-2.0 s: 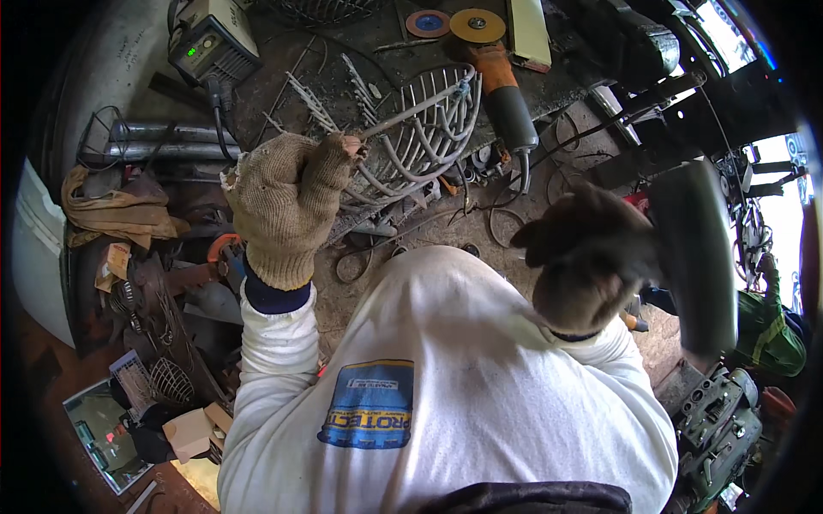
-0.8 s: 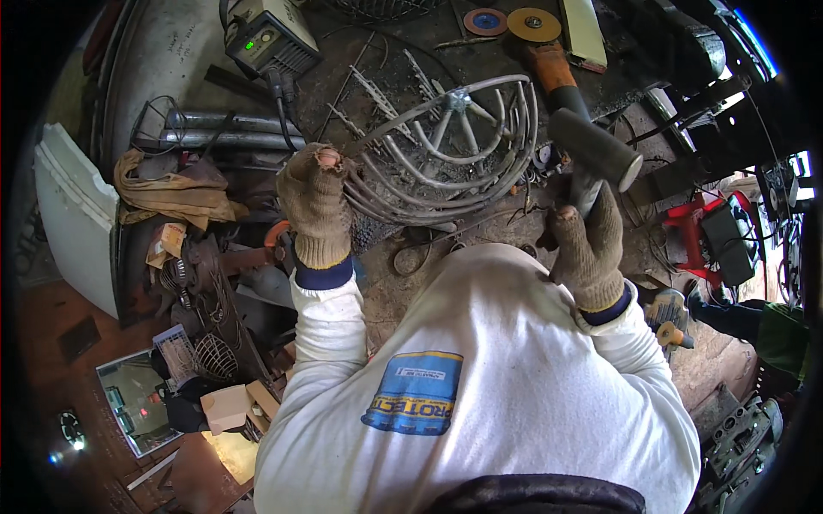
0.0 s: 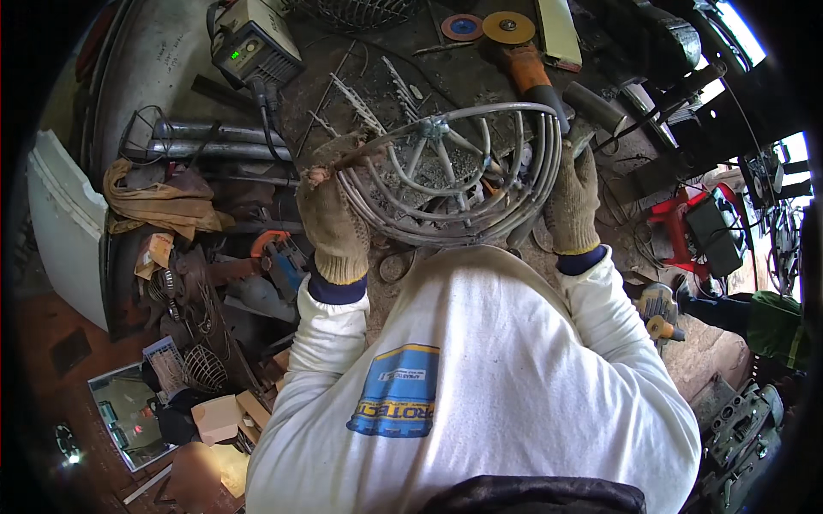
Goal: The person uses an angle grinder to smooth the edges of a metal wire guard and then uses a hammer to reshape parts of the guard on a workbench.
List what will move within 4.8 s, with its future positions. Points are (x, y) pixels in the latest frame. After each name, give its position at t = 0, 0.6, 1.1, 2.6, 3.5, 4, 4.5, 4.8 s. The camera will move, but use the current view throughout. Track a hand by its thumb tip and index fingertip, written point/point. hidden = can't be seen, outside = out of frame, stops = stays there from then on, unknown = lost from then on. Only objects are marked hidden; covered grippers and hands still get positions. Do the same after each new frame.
metal wire guard: (450, 175) (415, 154) (414, 152) (421, 142) (416, 142) (411, 130) (416, 120) (429, 130)
steel hammer with metal handle: (579, 141) (582, 128) (506, 163) (558, 175) (481, 180) (483, 167) (480, 150) (503, 135)
left hand: (310, 163)/(334, 142) (308, 150)/(328, 165) (320, 141)/(327, 158) (315, 153)/(296, 128) (336, 157)/(297, 147) (333, 145)/(302, 128) (321, 137)/(323, 125) (329, 114)/(358, 119)
right hand: (561, 139)/(550, 130) (562, 142)/(562, 129) (484, 201)/(505, 164) (524, 203)/(528, 162) (477, 208)/(484, 177) (481, 200)/(490, 171) (482, 184)/(490, 169) (500, 170)/(504, 162)

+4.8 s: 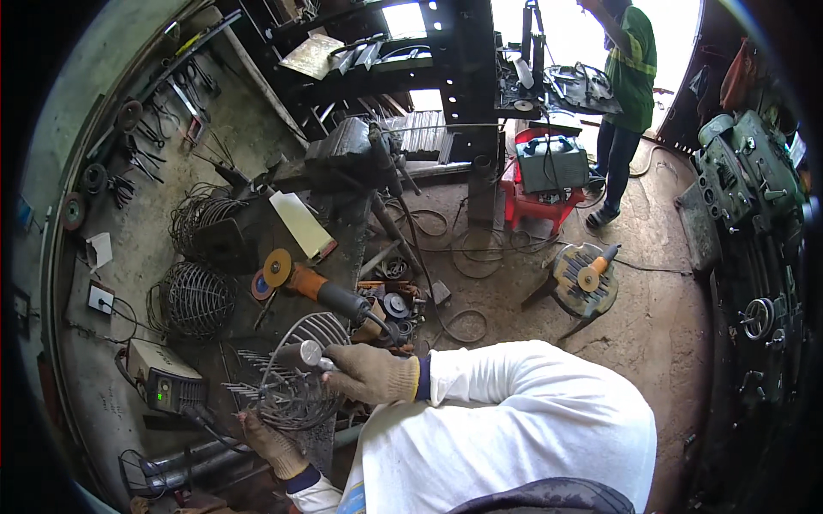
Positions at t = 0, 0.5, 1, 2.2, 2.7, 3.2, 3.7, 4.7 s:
metal wire guard: (298, 375) (304, 396) (334, 391) (289, 402) (277, 400) (277, 397) (270, 399) (276, 407)
steel hammer with metal handle: (312, 357) (319, 345) (348, 322) (377, 392) (334, 372) (342, 323) (314, 363) (316, 387)
left hand: (238, 413)/(258, 401) (260, 420)/(275, 420) (284, 407)/(294, 414) (253, 435)/(243, 439) (240, 436)/(237, 441) (241, 432)/(225, 436) (239, 436)/(224, 442) (242, 436)/(213, 442)
right hand: (326, 378)/(331, 367) (325, 364)/(323, 353) (351, 340)/(352, 339) (332, 424)/(326, 413) (328, 386)/(300, 370) (327, 387)/(314, 369) (322, 392)/(307, 368) (322, 408)/(320, 392)

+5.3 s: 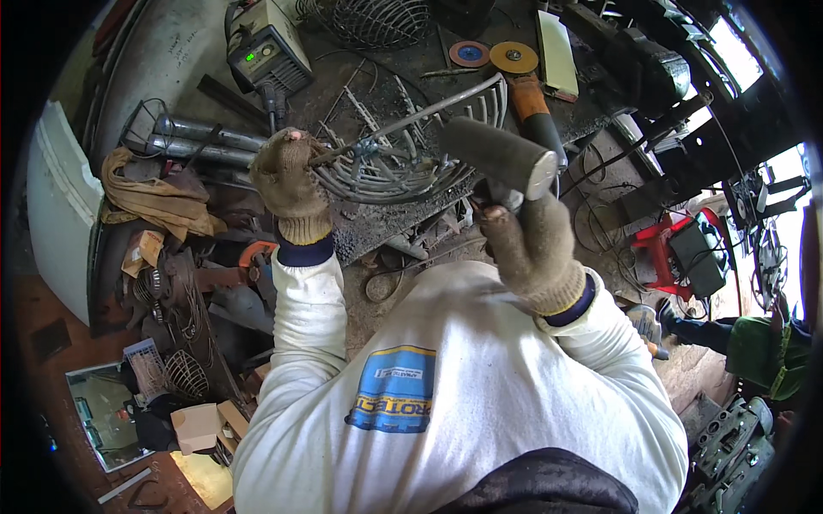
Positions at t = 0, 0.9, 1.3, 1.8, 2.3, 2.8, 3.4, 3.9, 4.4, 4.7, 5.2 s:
metal wire guard: (409, 149) (409, 148) (419, 150) (421, 150) (411, 143) (404, 140) (404, 141) (404, 150) (398, 161) (407, 175) (406, 195)
steel hammer with metal handle: (504, 177) (535, 179) (535, 174) (740, 269) (534, 175) (516, 165) (525, 165) (551, 181) (517, 182) (581, 132) (492, 111)
left hand: (300, 152)/(297, 136) (304, 131)/(295, 133) (336, 138)/(319, 136) (339, 141)/(315, 140) (328, 136)/(314, 137) (303, 146)/(301, 141) (318, 145)/(300, 129) (311, 142)/(296, 134) (313, 154)/(282, 139) (330, 154)/(295, 131) (314, 133)/(318, 137)
right hand: (480, 211)/(493, 176) (521, 213)/(506, 194) (515, 206)/(504, 189) (634, 239)/(606, 171) (504, 203)/(512, 167) (517, 193)/(512, 186) (502, 192)/(517, 153) (529, 224)/(537, 165) (492, 217)/(496, 193) (529, 162)/(539, 129) (483, 176)/(475, 140)

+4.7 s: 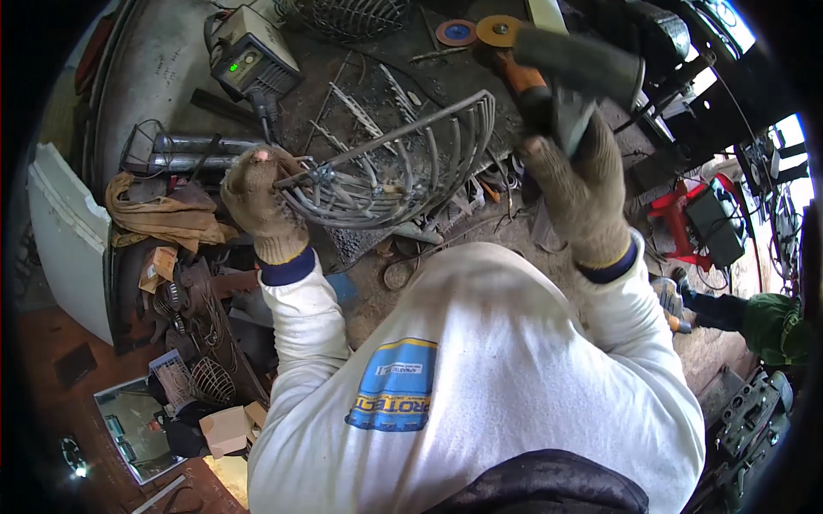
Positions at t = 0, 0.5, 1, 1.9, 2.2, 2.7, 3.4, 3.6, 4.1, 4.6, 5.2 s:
metal wire guard: (392, 170) (394, 191) (397, 198) (388, 166) (377, 171) (383, 136) (384, 149) (376, 150) (372, 153) (392, 150) (434, 146)
steel hammer with metal handle: (572, 103) (473, 92) (459, 99) (526, 116) (509, 113) (528, 115) (473, 185) (488, 176) (487, 170) (501, 168) (551, 82)
left hand: (312, 158)/(271, 143) (294, 140)/(301, 142) (310, 142)/(316, 143) (347, 227)/(330, 188) (387, 253)/(353, 206) (320, 188)/(316, 155) (351, 193)/(318, 159) (346, 193)/(310, 161) (335, 198)/(310, 166) (327, 197)/(310, 163) (360, 168)/(396, 163)
right hand: (516, 143)/(526, 104) (469, 164)/(459, 124) (462, 171)/(446, 126) (492, 115)/(491, 112) (483, 120)/(481, 110) (489, 120)/(493, 99) (473, 214)/(480, 188) (474, 208)/(478, 177) (472, 197)/(473, 169) (476, 190)/(479, 146) (528, 93)/(538, 51)

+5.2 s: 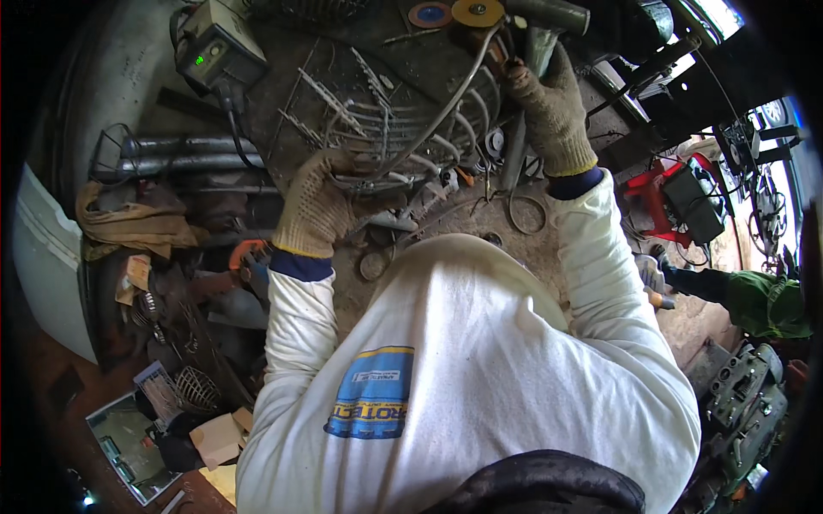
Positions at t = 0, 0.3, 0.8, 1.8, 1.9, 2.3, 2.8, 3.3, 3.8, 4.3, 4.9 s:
metal wire guard: (414, 128) (417, 129) (427, 142) (396, 135) (394, 135) (365, 144) (339, 163) (380, 110) (366, 127) (347, 133) (346, 128)
steel hammer with metal handle: (538, 62) (539, 72) (527, 93) (486, 129) (504, 123) (490, 94) (445, 76) (458, 90) (472, 107) stops
left hand: (335, 154)/(373, 148) (322, 134)/(372, 134) (366, 167)/(354, 152) (297, 137)/(297, 133) (283, 140)/(299, 131) (249, 164)/(270, 157) (236, 185)/(268, 186) (301, 177)/(314, 154) (280, 148)/(301, 148) (271, 181)/(286, 171) (292, 172)/(310, 163)
right hand: (514, 72)/(522, 31) (504, 76)/(507, 57) (497, 83)/(497, 92) (470, 165)/(474, 124) (482, 154)/(485, 127) (480, 99)/(489, 83) (450, 81)/(456, 70) (494, 103)/(461, 102) (486, 4)/(443, 8) (479, 74)/(436, 87) (415, 87)/(404, 94)

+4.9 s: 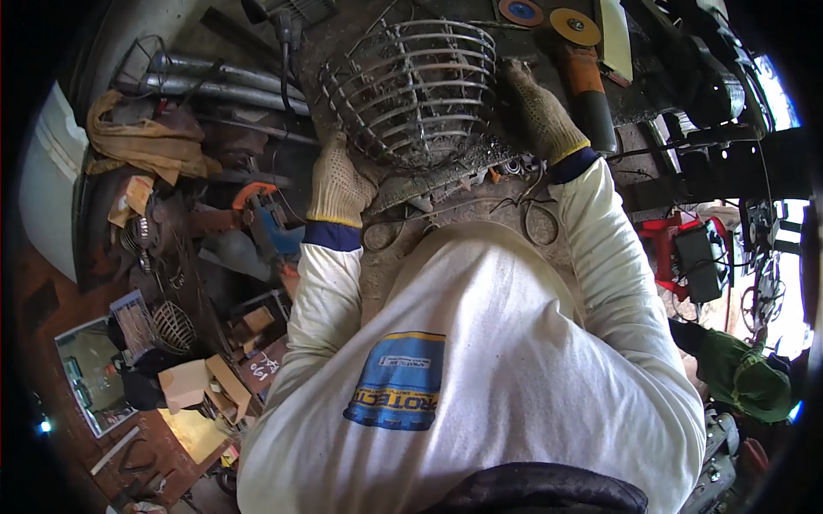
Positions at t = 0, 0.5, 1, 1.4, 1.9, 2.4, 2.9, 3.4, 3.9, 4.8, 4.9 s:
metal wire guard: (411, 94) (423, 89) (421, 89) (421, 89) (421, 89) (421, 89) (421, 89) (421, 89) (421, 89) (419, 84) (421, 78)
left hand: (339, 123)/(362, 118) (355, 119)/(376, 114) (379, 192)/(386, 183) (536, 255)/(538, 239) (489, 317)/(509, 306) (394, 298)/(392, 289) (396, 294)/(392, 288) (352, 124)/(360, 109) (358, 37)/(350, 29) (379, 37)/(383, 39) (353, 27)/(365, 26)
right hand: (498, 76)/(480, 78) (493, 63)/(484, 71) (512, 204)/(511, 204) (468, 253)/(463, 242) (502, 287)/(505, 278) (515, 359)/(519, 356) (508, 314)/(514, 310) (529, 280)/(533, 281) (543, 270)/(543, 279) (513, 274)/(517, 277) (515, 272)/(518, 275)

